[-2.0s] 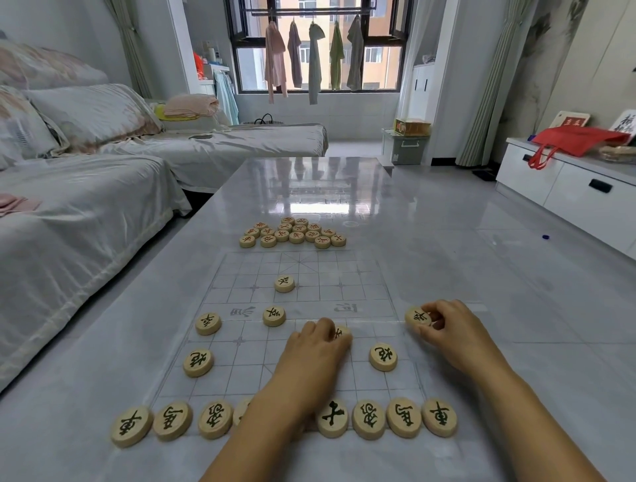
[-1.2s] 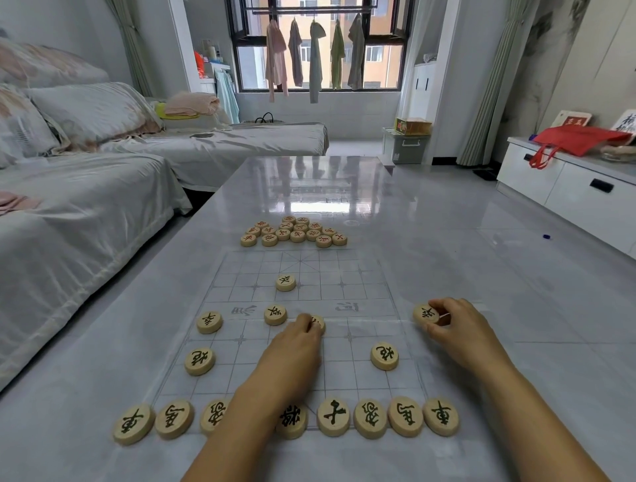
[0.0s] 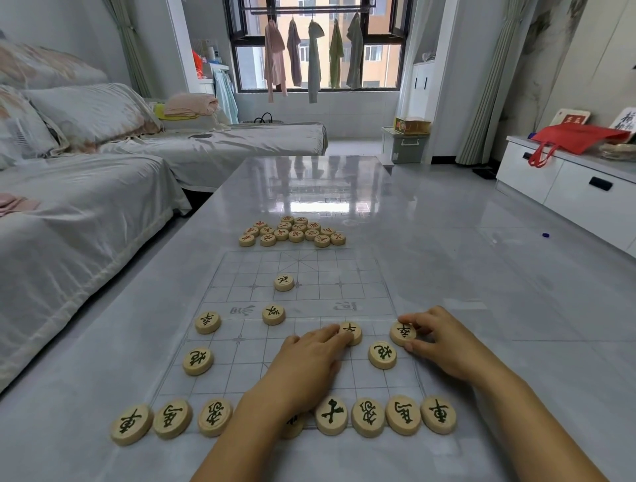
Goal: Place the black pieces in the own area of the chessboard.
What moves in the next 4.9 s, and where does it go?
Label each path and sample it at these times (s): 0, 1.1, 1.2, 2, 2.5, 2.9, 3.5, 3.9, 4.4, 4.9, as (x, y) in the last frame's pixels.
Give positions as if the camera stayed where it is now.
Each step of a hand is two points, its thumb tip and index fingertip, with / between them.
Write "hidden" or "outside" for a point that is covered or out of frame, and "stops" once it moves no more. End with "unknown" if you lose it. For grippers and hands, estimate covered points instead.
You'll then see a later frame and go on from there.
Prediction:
black soldier chess piece: (284, 282) (284, 282) (284, 282) (284, 282) (284, 282) (282, 283) (240, 332) stops
black soldier chess piece: (208, 322) (208, 322) (208, 322) (208, 322) (208, 321) (208, 321) (181, 337) stops
left hand: (338, 353)/(353, 323) (271, 319)/(286, 301) (272, 322)/(286, 307) (242, 322)/(250, 289) (191, 319)/(209, 298) (176, 319)/(198, 299) (161, 331)/(185, 316) (159, 338)/(180, 318) (182, 334)/(191, 313) (181, 338)/(187, 316)
right hand: (400, 338)/(394, 310) (413, 313)/(401, 285) (410, 312)/(398, 286) (398, 315)/(389, 295) (342, 292)/(331, 276) (293, 280)/(277, 270) (225, 343)/(248, 310) (228, 341)/(240, 317) stops

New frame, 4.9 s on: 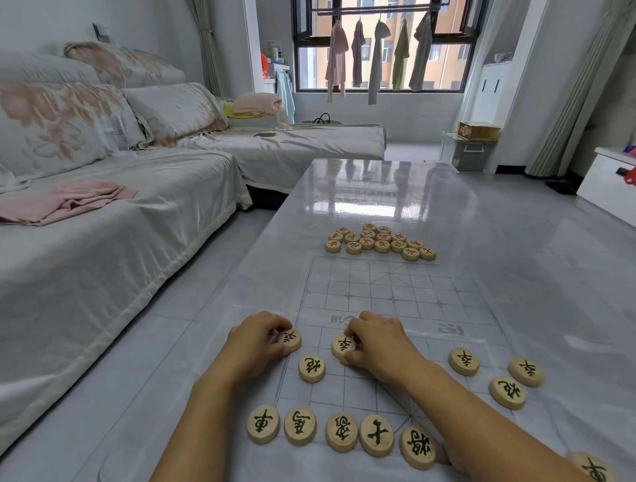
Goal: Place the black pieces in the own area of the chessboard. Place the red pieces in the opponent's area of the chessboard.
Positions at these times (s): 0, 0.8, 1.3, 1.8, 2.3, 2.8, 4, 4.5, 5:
red elephant chess piece: hidden hidden hidden hidden hidden hidden hidden (401, 201) (397, 217)
red cannon chess piece: hidden hidden hidden hidden hidden hidden hidden (371, 247) (369, 266)
left hand: (289, 341)/(292, 320) (290, 347)/(291, 311) (291, 348)/(291, 311) (259, 367)/(255, 321) (278, 312)/(274, 293) (300, 300)/(308, 288) (400, 239)/(390, 226) (417, 294)/(408, 267) (347, 253)/(341, 244)
right hand: (336, 349)/(343, 325) (337, 352)/(344, 326) (338, 353)/(344, 328) (466, 360)/(467, 337) (520, 303)/(508, 300) (495, 306)/(479, 302) (480, 295)/(469, 263) (452, 261)/(445, 250) (411, 255)/(406, 245)

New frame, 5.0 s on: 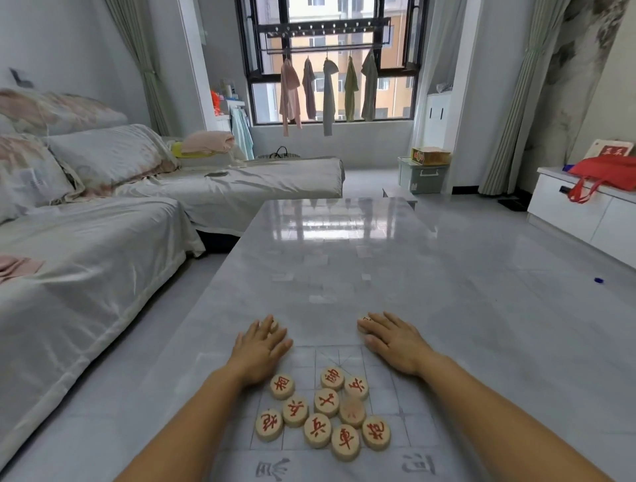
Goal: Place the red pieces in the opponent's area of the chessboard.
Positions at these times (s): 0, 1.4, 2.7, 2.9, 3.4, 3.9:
red general chess piece: (333, 378) (344, 350) (339, 345) stops
red advisor chess piece: (327, 402) (304, 375) (314, 343) (309, 347) (304, 349) (303, 357)
red soldier chess piece: (357, 387) (357, 387) (356, 385) (366, 377) (370, 371) (368, 385)
left hand: (288, 339)/(284, 322) (316, 375)/(302, 357) (323, 346)/(308, 328) (309, 356)/(313, 332) (309, 358)/(308, 338) (314, 365)/(310, 344)
right hand: (365, 334)/(360, 317) (346, 352)/(348, 336) (346, 388)/(336, 367) (356, 378)/(350, 361) (366, 379)/(358, 357) (435, 451)/(443, 422)

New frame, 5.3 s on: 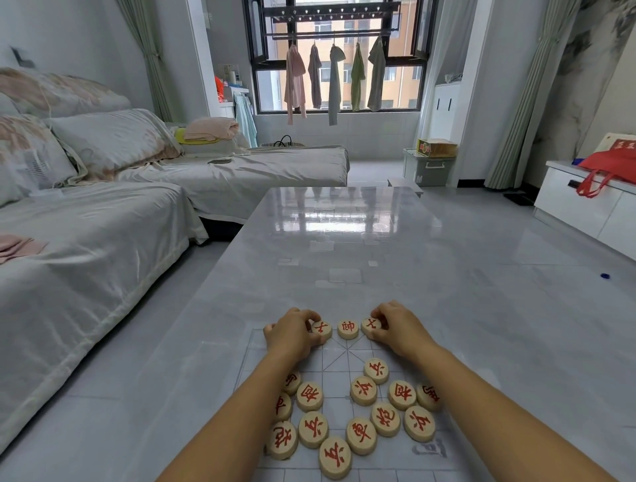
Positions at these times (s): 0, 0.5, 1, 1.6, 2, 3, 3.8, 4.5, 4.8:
red horse chess piece: (291, 382) (291, 382) (291, 382) (291, 382) (291, 382) (291, 382) (283, 382) (277, 382) hidden
left hand: (323, 328)/(318, 312) (323, 330)/(316, 314) (350, 328)/(339, 315) (327, 325)/(320, 307) (325, 328)/(318, 310) (261, 358)/(269, 344) (317, 393)/(319, 371) (273, 387)/(280, 371) (298, 397)/(312, 365)
right hand: (367, 326)/(371, 311) (362, 328)/(371, 316) (363, 329)/(369, 314) (364, 329)/(371, 315) (364, 329)/(371, 315) (391, 323)/(389, 310) (437, 382)/(428, 380) (438, 390)/(431, 390) (427, 382)/(424, 384)

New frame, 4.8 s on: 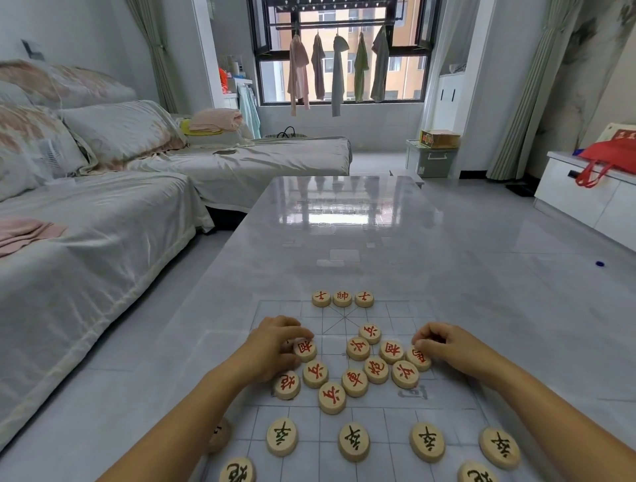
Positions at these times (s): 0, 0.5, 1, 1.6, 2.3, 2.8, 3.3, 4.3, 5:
red elephant chess piece: (305, 349) (301, 333) (298, 329) (289, 312) (294, 302) (297, 299) (290, 304) (294, 298) (299, 298)
red elephant chess piece: (392, 351) (397, 342) (401, 326) (396, 308) (392, 300) stops
left hand: (301, 353)/(313, 327) (301, 335)/(309, 314) (303, 333)/(298, 314) (298, 316)/(286, 300) (299, 303)/(287, 291) (300, 300)/(294, 286) (295, 304)/(281, 298) (296, 296)/(291, 284) (301, 296)/(296, 284)
right hand: (414, 341)/(411, 343) (384, 341)/(398, 332) (391, 324)/(400, 314) (391, 312)/(396, 292) (387, 302)/(393, 291) (387, 303)/(392, 289) (388, 303)/(392, 289) (384, 301)/(392, 288) (383, 301)/(391, 289)

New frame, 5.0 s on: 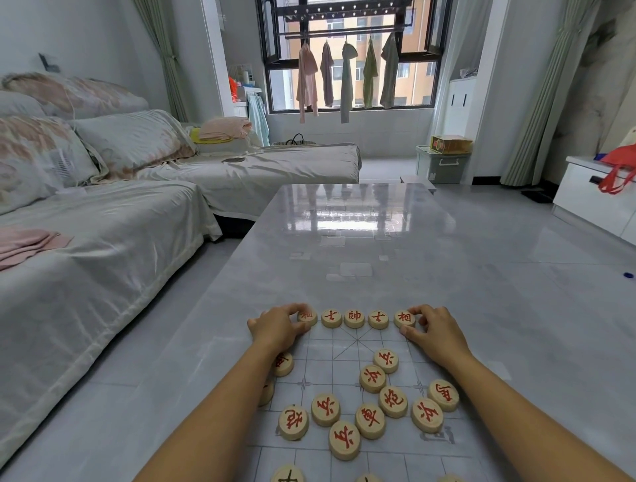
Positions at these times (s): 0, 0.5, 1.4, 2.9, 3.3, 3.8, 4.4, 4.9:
red horse chess piece: (282, 364) (282, 364) (282, 364) (283, 368) (281, 360) (278, 332) (282, 323) (285, 317)
red horse chess piece: (443, 395) (443, 395) (443, 395) (455, 381) (451, 367) (433, 324) stops
left hand: (309, 315)/(305, 301) (308, 316)/(302, 297) (262, 362)/(272, 351) (293, 373)/(280, 352) (292, 363)/(274, 346) (280, 333)/(276, 317) (283, 322)/(273, 312) (287, 317)/(275, 308)
right hand: (399, 323)/(408, 308) (400, 324)/(408, 309) (442, 313)/(427, 311) (444, 397)/(449, 364) (429, 369)/(451, 347) (424, 321)/(438, 313) stops

